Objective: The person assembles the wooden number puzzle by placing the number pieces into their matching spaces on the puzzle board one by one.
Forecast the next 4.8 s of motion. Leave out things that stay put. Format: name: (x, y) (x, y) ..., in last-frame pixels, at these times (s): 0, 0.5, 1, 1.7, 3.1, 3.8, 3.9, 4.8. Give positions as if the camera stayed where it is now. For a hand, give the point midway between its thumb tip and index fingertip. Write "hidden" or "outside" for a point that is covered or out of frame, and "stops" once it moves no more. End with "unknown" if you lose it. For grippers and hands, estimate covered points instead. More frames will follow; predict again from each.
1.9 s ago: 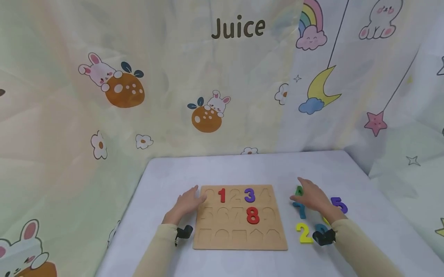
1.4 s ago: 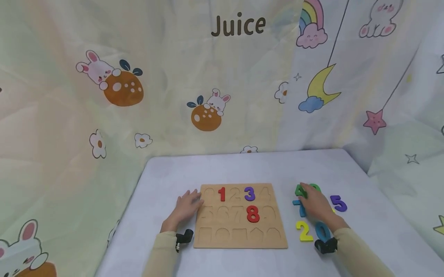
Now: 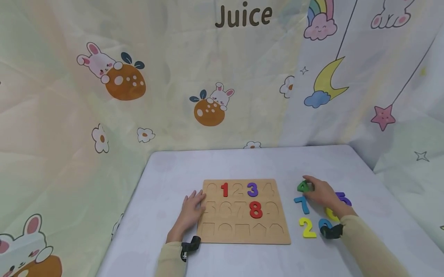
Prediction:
green number 4 piece: (304, 186) (295, 185) (283, 189) (272, 189) (267, 187) stops
right hand: (306, 187) (297, 184) (286, 189) (275, 188) (271, 186) (275, 185) (278, 184) (314, 181)

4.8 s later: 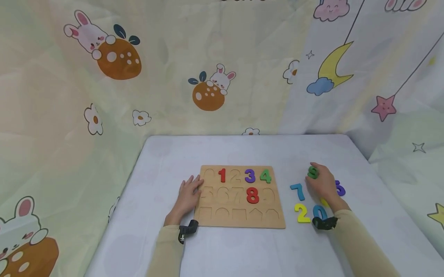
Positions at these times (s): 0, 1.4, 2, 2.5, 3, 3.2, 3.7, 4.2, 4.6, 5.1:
green number 9 piece: (314, 172) (305, 175) (289, 181) (280, 187) (275, 190) (273, 192) (270, 194) stops
right hand: (312, 171) (308, 172) (291, 179) (282, 185) (277, 189) (275, 191) stops

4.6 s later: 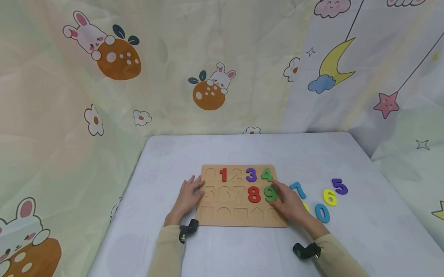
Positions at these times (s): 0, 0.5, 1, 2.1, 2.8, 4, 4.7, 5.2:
blue number 7 piece: (298, 189) (298, 189) (298, 189) (296, 190) (293, 186) (263, 188) (247, 190) (240, 191)
right hand: (273, 193) (275, 192) (292, 186) (298, 191) (295, 187) (265, 189) (248, 190) (241, 192)

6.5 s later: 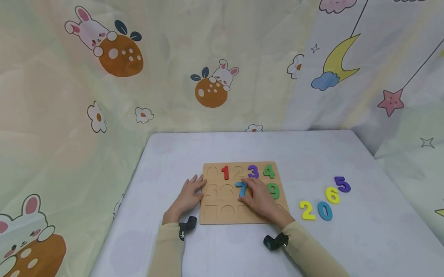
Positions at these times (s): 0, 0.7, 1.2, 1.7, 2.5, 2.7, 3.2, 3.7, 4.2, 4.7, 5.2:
yellow number 2 piece: (307, 210) (307, 210) (307, 210) (307, 210) (305, 209) (306, 208) (305, 209) (301, 203) (289, 190) (272, 186) (265, 184)
right hand: (241, 190) (242, 193) (246, 188) (275, 188) (303, 202) (306, 208) (307, 209) (303, 204) (290, 191) (272, 186) (265, 184)

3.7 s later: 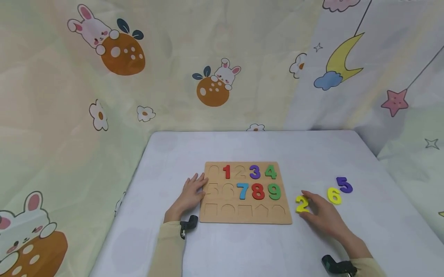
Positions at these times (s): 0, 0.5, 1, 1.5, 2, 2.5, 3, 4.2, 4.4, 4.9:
yellow number 2 piece: (302, 204) (290, 190) (273, 186) (266, 184) (257, 181) (252, 180) (248, 176) (241, 171) stops
right hand: (304, 204) (291, 191) (273, 186) (266, 184) (256, 182) (252, 180) (247, 176) (241, 172) stops

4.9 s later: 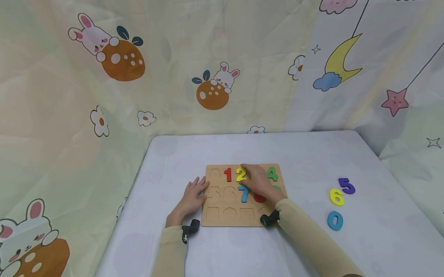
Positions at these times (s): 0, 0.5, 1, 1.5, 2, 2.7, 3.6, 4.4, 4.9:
yellow number 6 piece: (336, 197) (336, 197) (336, 197) (336, 197) (336, 197) (336, 194) (333, 196) (299, 185) (281, 185)
right hand: (242, 174) (248, 171) (264, 171) (284, 175) (303, 182) (335, 190) (335, 196) (301, 185) (282, 186)

